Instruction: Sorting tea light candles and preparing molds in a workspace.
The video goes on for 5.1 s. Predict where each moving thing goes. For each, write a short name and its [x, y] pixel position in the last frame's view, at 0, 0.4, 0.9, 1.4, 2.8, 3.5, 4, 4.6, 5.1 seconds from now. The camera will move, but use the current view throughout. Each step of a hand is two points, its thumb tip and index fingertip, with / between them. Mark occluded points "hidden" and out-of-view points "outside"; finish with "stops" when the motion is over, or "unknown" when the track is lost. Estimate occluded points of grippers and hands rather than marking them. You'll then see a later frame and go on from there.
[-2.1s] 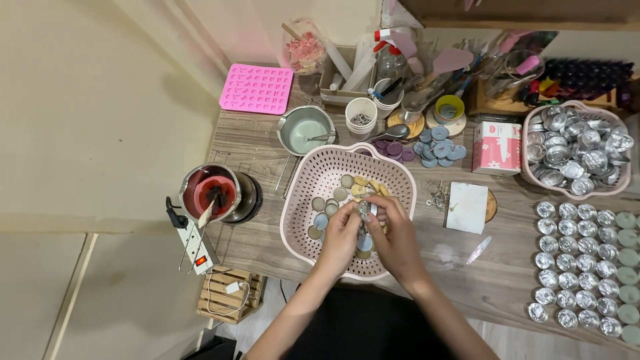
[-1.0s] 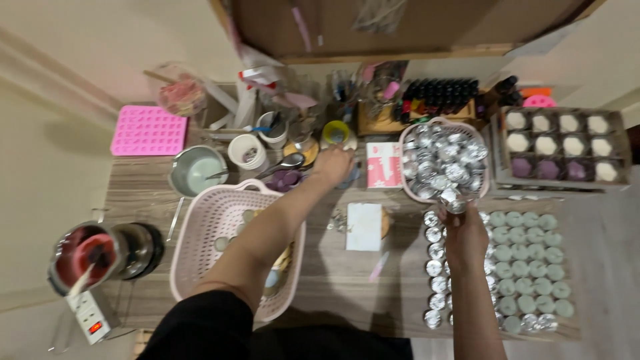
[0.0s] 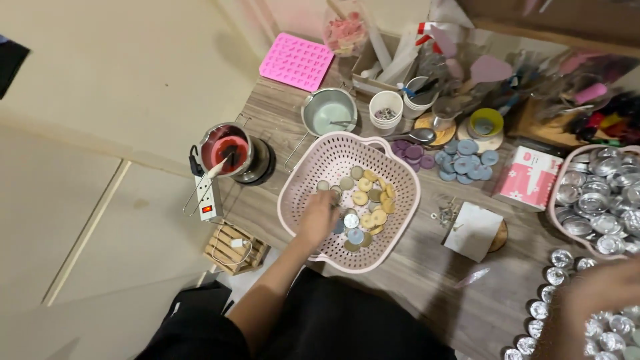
blue wax disc: hidden hidden hidden hidden [329, 209] [349, 205] [359, 203] [499, 220] [490, 154]
aluminium tea light cup: hidden hidden hidden hidden [323, 211] [339, 204] [351, 202] [383, 201] [434, 169]
left hand: [339, 211]/[335, 197] [358, 229]/[344, 209] [338, 210]/[345, 194] [345, 226]/[344, 191] [320, 205]/[320, 199] [332, 200]/[345, 200] [347, 208]/[358, 205] [382, 214]/[385, 189] [433, 180]/[429, 160]
right hand: outside/[633, 259] [396, 227]/[389, 228] [376, 218]/[368, 217] [364, 206]/[349, 197] [328, 224]/[335, 224] [338, 218]/[343, 195] [354, 217]/[352, 208] [502, 229]/[495, 218] [497, 160]/[499, 147]

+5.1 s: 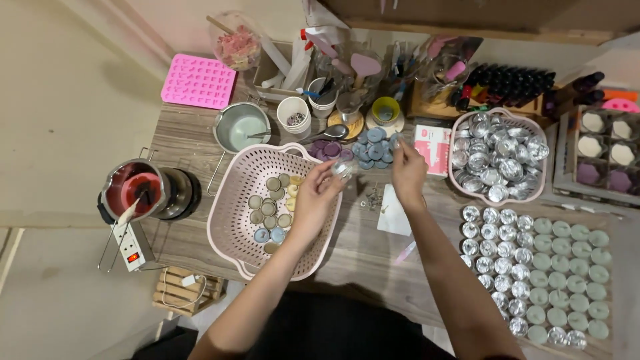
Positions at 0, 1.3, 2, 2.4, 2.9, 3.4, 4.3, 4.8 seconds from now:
blue wax disc: hidden [299, 235] [299, 235] [303, 217] [300, 209] [310, 212] [321, 213] [322, 217]
aluminium tea light cup: hidden [299, 235] [299, 235] [301, 217] [297, 211] [307, 213] [318, 214] [318, 219]
left hand: [341, 179]/[336, 161] [255, 237]/[244, 216] [224, 231]/[218, 214] [234, 228]/[255, 234] [228, 229]/[247, 234] [250, 233]/[267, 239] [267, 234]/[283, 243] [270, 231]/[282, 244]
right hand: [397, 147]/[397, 135] [429, 181]/[462, 171] [278, 247]/[292, 233] [244, 247]/[244, 219] [240, 236]/[248, 226] [257, 247]/[264, 241] [279, 242]/[278, 239] [280, 238]/[280, 235]

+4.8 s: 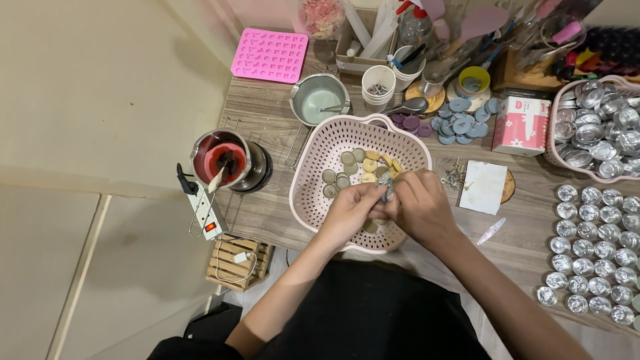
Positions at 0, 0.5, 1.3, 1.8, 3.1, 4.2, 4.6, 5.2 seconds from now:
blue wax disc: [389, 188] [470, 144] hidden hidden hidden hidden hidden hidden
aluminium tea light cup: [385, 190] [358, 177] [415, 185] [624, 168] hidden hidden hidden hidden
blue wax disc: hidden hidden [354, 201] [354, 201] hidden [365, 182] [374, 178] [390, 180]
aluminium tea light cup: hidden hidden [354, 201] [354, 201] hidden [364, 184] [376, 172] [384, 172]
left hand: [380, 187]/[390, 201] [348, 170]/[361, 172] [442, 191]/[440, 160] [353, 207]/[339, 184] [345, 208]/[334, 198] [350, 174]/[367, 170] [364, 178]/[376, 170] [381, 188]/[381, 160]
right hand: [393, 194]/[397, 189] [467, 144]/[470, 147] [446, 179]/[431, 178] outside [495, 179]/[497, 175] [364, 197]/[379, 186] [383, 183]/[385, 177] [393, 182]/[381, 177]

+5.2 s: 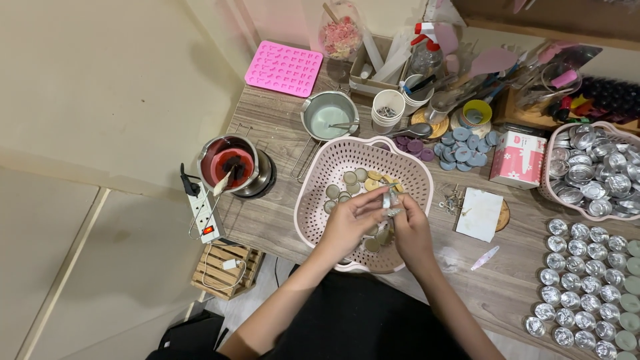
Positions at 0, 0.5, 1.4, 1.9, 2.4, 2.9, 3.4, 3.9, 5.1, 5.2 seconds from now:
blue wax disc: [394, 208] [481, 176] hidden hidden hidden hidden hidden hidden hidden hidden
aluminium tea light cup: [388, 200] [354, 192] [481, 205] outside hidden hidden hidden hidden hidden hidden
blue wax disc: [358, 226] [358, 226] [358, 226] [358, 226] [358, 226] [358, 226] [358, 226] [371, 215] [466, 130] [463, 133]
aluminium tea light cup: [358, 226] [358, 226] [358, 226] [358, 226] [358, 226] [358, 226] [358, 226] [373, 213] [596, 202] [598, 201]
left hand: [386, 215]/[387, 188] [350, 202]/[349, 179] [485, 211]/[474, 188] [361, 221]/[362, 224] [352, 231]/[353, 213] [353, 227]/[349, 217] [353, 216]/[350, 215] [366, 216]/[364, 218] [480, 134]/[469, 133] [472, 136]/[463, 133]
right hand: [396, 210]/[385, 204] [489, 176]/[490, 177] [493, 204]/[486, 194] outside unknown

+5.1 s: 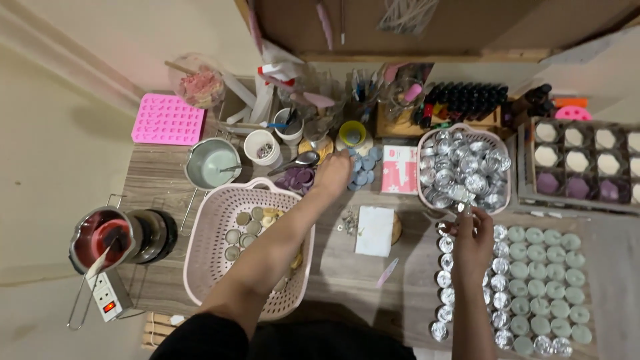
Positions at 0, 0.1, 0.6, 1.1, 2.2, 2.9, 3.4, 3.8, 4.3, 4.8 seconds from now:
pink perforated basket with wax discs: [250, 250] [250, 250] [250, 250] [250, 250] [250, 250] [222, 287] [231, 279] stops
metal pot with pale green wax: [213, 164] [213, 164] [213, 164] [213, 164] [213, 164] [213, 164] [213, 164] [211, 166] [186, 173] [182, 172]
stacked white paper cups with wick tabs: [261, 147] [261, 147] [261, 147] [261, 147] [261, 147] [261, 147] [263, 149] [255, 152] [222, 152] [232, 148]
aluminium tea light cup: [461, 205] [463, 204] [496, 170] hidden hidden hidden hidden hidden hidden hidden
left hand: [352, 160]/[345, 160] [351, 161]/[345, 159] [304, 182]/[303, 182] [231, 273]/[229, 265] [240, 263]/[229, 243] [195, 295]/[185, 271] [175, 215]/[153, 198] [203, 203]/[194, 198] [188, 208]/[178, 207] [185, 208]/[176, 206]
right hand: [466, 213]/[468, 209] [470, 209]/[471, 204] [491, 186]/[507, 172] [453, 191]/[492, 174] [276, 240]/[283, 222] [245, 258]/[256, 244] [270, 148]/[276, 147] [262, 152]/[266, 150] [229, 150]/[233, 160] [237, 146]/[245, 157]

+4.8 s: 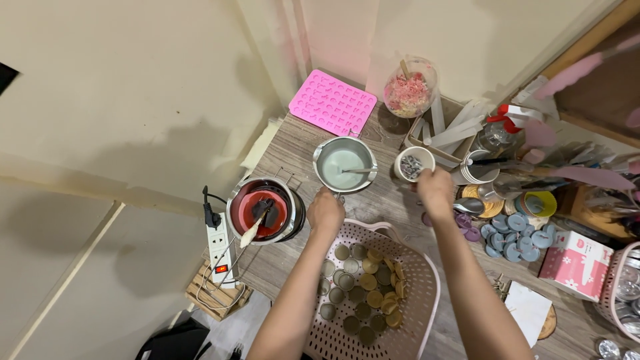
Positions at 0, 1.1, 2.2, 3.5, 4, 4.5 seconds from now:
pink silicone mold: [332, 103] [343, 99] [214, 113] [248, 160] stops
stacked white paper cups with wick tabs: [414, 164] [432, 160] stops
left hand: [337, 201]/[326, 194] [195, 271]/[166, 267] [204, 104]/[205, 100] [222, 231]/[188, 193] [369, 194]/[359, 166] [358, 243]/[349, 214]
right hand: [426, 167]/[421, 178] [361, 106]/[365, 104] [300, 74]/[307, 64] unknown

